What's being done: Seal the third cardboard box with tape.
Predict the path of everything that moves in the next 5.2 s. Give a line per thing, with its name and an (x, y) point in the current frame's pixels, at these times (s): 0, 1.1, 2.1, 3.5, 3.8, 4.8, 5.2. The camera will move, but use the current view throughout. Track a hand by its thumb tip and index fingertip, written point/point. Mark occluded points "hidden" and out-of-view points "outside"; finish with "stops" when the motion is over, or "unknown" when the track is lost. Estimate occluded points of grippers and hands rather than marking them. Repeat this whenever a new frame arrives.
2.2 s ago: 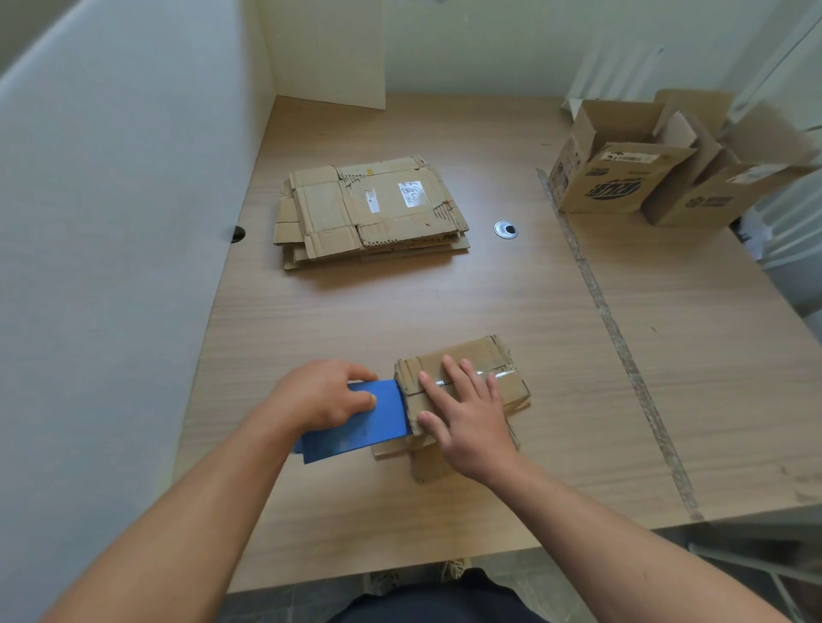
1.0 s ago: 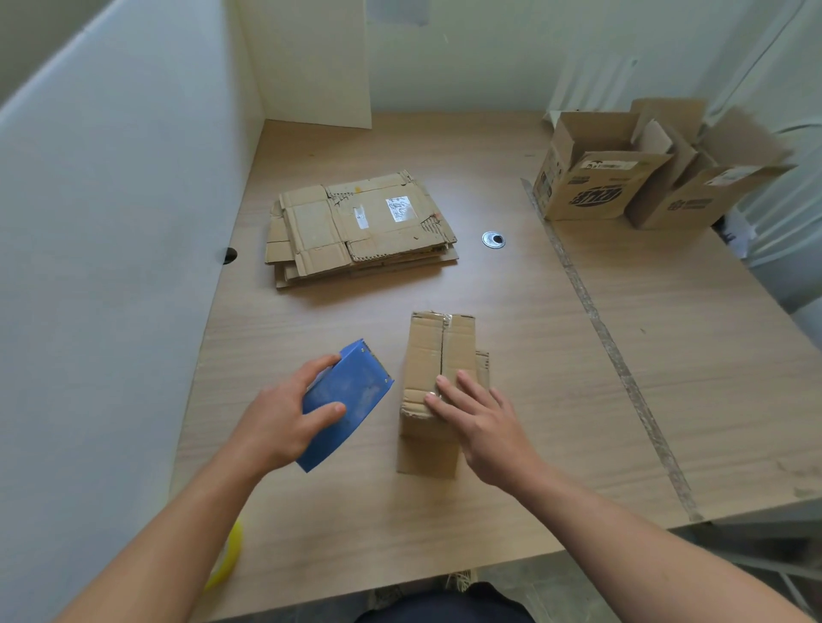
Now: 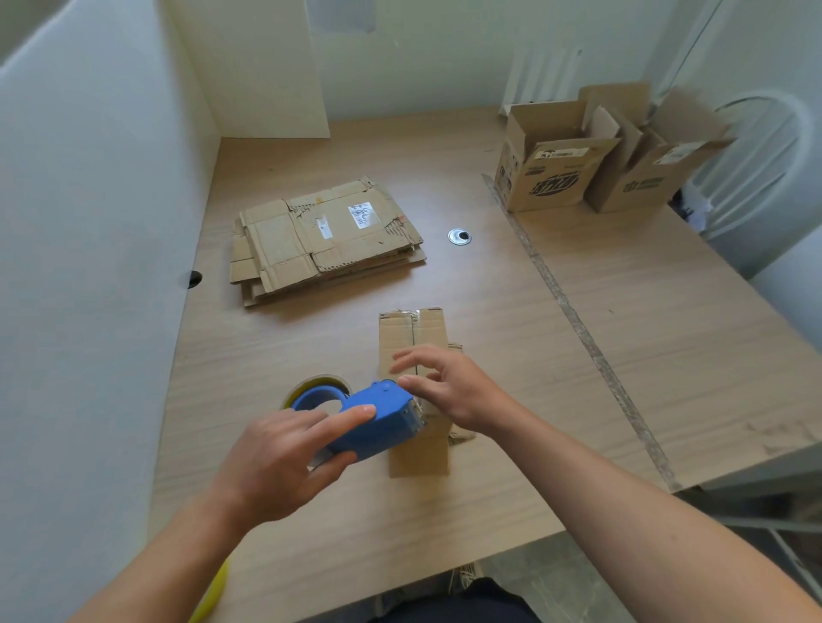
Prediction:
blue tape dispenser: (356, 421) (337, 418) (336, 426) (297, 430) (264, 427) (358, 385) (354, 382)
left hand: (351, 452)/(368, 403) (352, 408)/(372, 382) (346, 414)/(367, 389) (295, 428)/(324, 396) (275, 420)/(296, 388) (352, 393)/(355, 365) (360, 395)/(356, 375)
right hand: (397, 378)/(389, 368) (468, 401)/(468, 421) (443, 420)/(450, 437) (428, 415)/(419, 378) (427, 413)/(418, 375) (407, 408)/(413, 370) (410, 424)/(421, 389)

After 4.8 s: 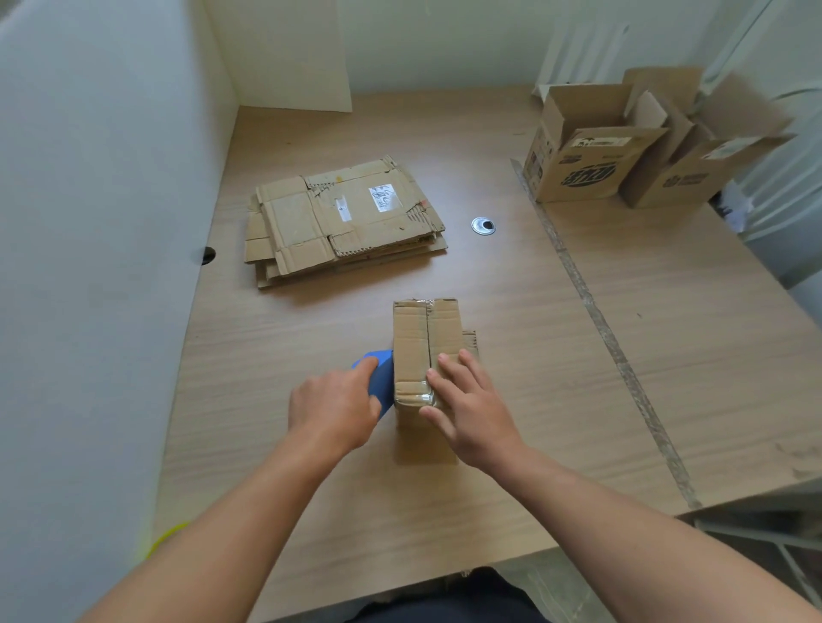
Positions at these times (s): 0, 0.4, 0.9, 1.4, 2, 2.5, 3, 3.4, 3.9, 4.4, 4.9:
small cardboard box with shipping label: (426, 365) (431, 363) (434, 372) (421, 342) (446, 339) (453, 329) (450, 330) (436, 327) (422, 329) stops
blue tape dispenser: (372, 380) (368, 377) (358, 390) (339, 387) (375, 330) (381, 332) (359, 342) (345, 354) (338, 369) (345, 373) (360, 367)
left hand: (367, 389)/(371, 359) (374, 391)/(371, 370) (357, 385)/(353, 346) (332, 379)/(317, 339) (370, 332)/(351, 291) (377, 324)/(360, 291) (354, 333)/(340, 299) (337, 346)/(321, 311) (330, 361)/(311, 325) (338, 366)/(318, 327) (352, 372)/(345, 323)
right hand: (422, 407)/(430, 368) (424, 423)/(437, 387) (405, 410)/(420, 360) (455, 385)/(419, 360) (505, 367)/(483, 342) (435, 362)/(442, 322) (423, 367)/(425, 327) (418, 371)/(419, 329) (432, 377)/(413, 345) (443, 376)/(428, 356) (434, 371)/(419, 347)

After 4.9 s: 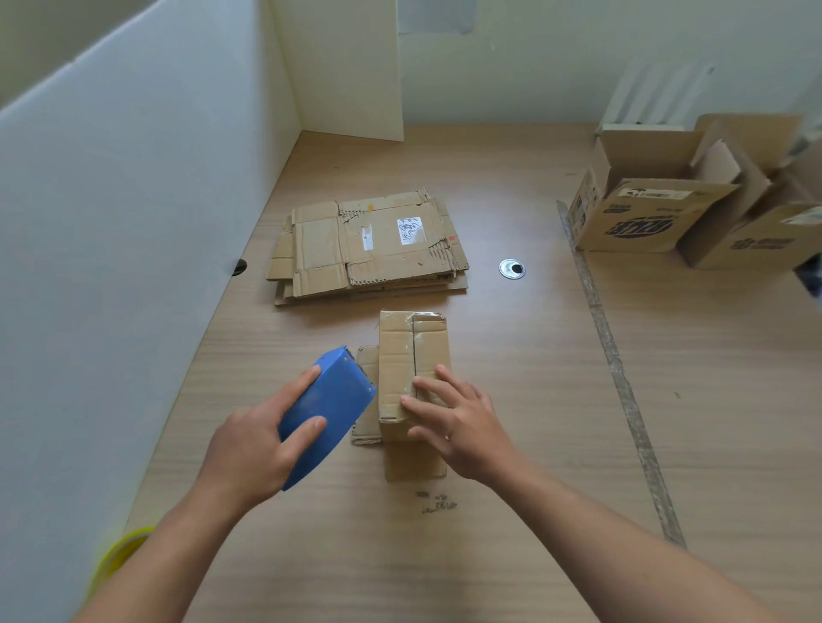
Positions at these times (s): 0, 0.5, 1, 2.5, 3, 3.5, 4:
blue tape dispenser: (325, 411) (351, 426) (361, 442) (314, 426) (316, 423) stops
left hand: (317, 415)/(318, 363) (342, 451)/(357, 402) (350, 464)/(363, 411) (329, 410)/(347, 388) (336, 407)/(351, 384) stops
right hand: (412, 424)/(402, 395) (405, 388)/(389, 370) (413, 391)/(405, 403) (455, 410)/(450, 429) (454, 416)/(458, 440) (446, 408)/(447, 421) (420, 407)/(405, 373)

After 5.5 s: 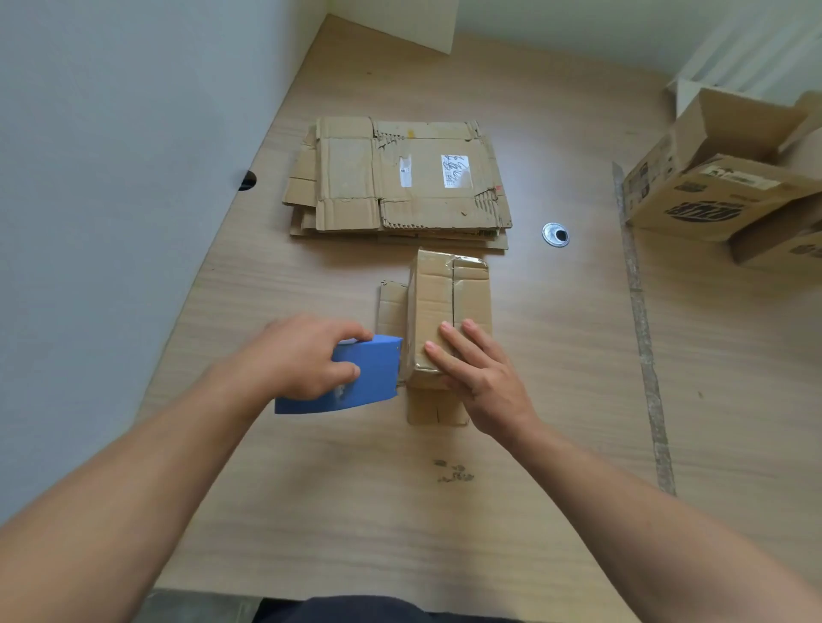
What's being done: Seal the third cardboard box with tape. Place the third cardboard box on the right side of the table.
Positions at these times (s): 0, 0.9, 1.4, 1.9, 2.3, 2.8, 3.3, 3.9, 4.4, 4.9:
small cardboard box with shipping label: (446, 328) (444, 336) (444, 371) (450, 379) (463, 385) (507, 351) (517, 324) (515, 291) (529, 331) (510, 358)
blue tape dispenser: (340, 376) (316, 376) (305, 383) (322, 411) stops
left hand: (357, 361)/(373, 329) (329, 374)/(328, 332) (316, 402)/(308, 353) (419, 391)/(377, 355) (408, 378)/(384, 349) (450, 358)/(432, 298) (482, 353)/(461, 306) (449, 332)/(450, 283) (466, 332)/(456, 261) (414, 345)/(434, 338)
right hand: (448, 373)/(433, 345) (445, 382)/(430, 346) (422, 388)/(432, 351) (508, 349)/(496, 337) (532, 380)/(522, 367) (601, 345)/(613, 312) (608, 321)/(591, 330) (586, 334)/(566, 310) (580, 341)/(593, 318) (571, 392)/(580, 360)

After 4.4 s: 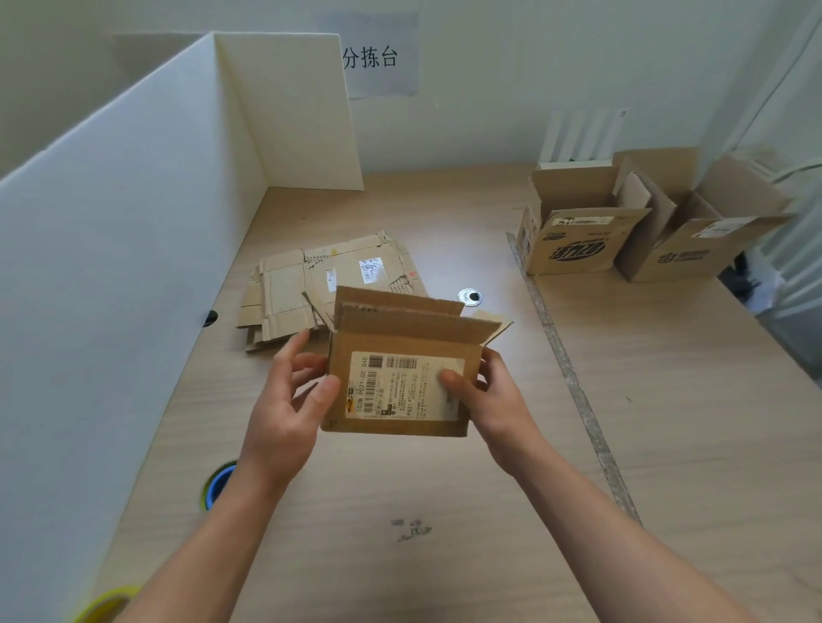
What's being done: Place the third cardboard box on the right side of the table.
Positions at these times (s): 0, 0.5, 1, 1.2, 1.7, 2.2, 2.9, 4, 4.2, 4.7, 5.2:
small cardboard box with shipping label: (401, 370) (412, 401) (416, 433) (417, 432) (420, 434) (420, 435) (425, 433) (503, 409) (536, 401) (585, 393) (610, 358)
left hand: (330, 377)/(316, 330) (327, 406)/(343, 397) (335, 431)/(327, 413) (374, 436)/(368, 401) (397, 478)/(400, 443) (396, 470)/(383, 430) (393, 473)/(382, 422) (387, 432)/(391, 397) (440, 418)/(441, 379) (570, 403)/(553, 362) (636, 355)/(619, 323)
right hand: (440, 367)/(456, 349) (467, 415)/(473, 388) (467, 426)/(459, 405) (454, 415)/(448, 397) (451, 366)/(450, 357) (448, 380)/(451, 367) (434, 407)/(436, 378) (463, 479)/(473, 435) (510, 472)/(518, 426) (616, 438)/(600, 412) (661, 389)/(651, 372)

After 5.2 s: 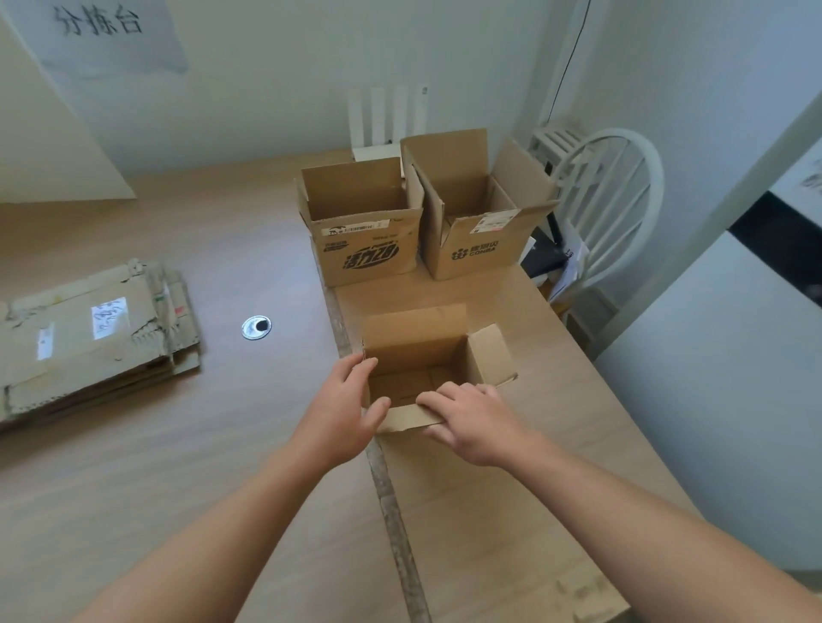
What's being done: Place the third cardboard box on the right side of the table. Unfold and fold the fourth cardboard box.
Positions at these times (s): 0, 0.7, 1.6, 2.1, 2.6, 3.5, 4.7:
small cardboard box with shipping label: (421, 366) (502, 298) (505, 280) stops
worn cardboard box with two torn white labels: (74, 337) (74, 337) (74, 337) (74, 337) (74, 337) (74, 337) (116, 389)
left hand: (385, 395)/(373, 356) (434, 310)/(430, 295) (441, 302)/(435, 287) (363, 329)/(354, 311) (37, 504)/(39, 471) outside outside
right hand: (419, 425)/(418, 400) (500, 328)/(502, 303) (511, 281)/(508, 262) (428, 318)/(441, 316) (178, 440)/(209, 421) (37, 404)/(70, 393) (144, 349)/(170, 354)

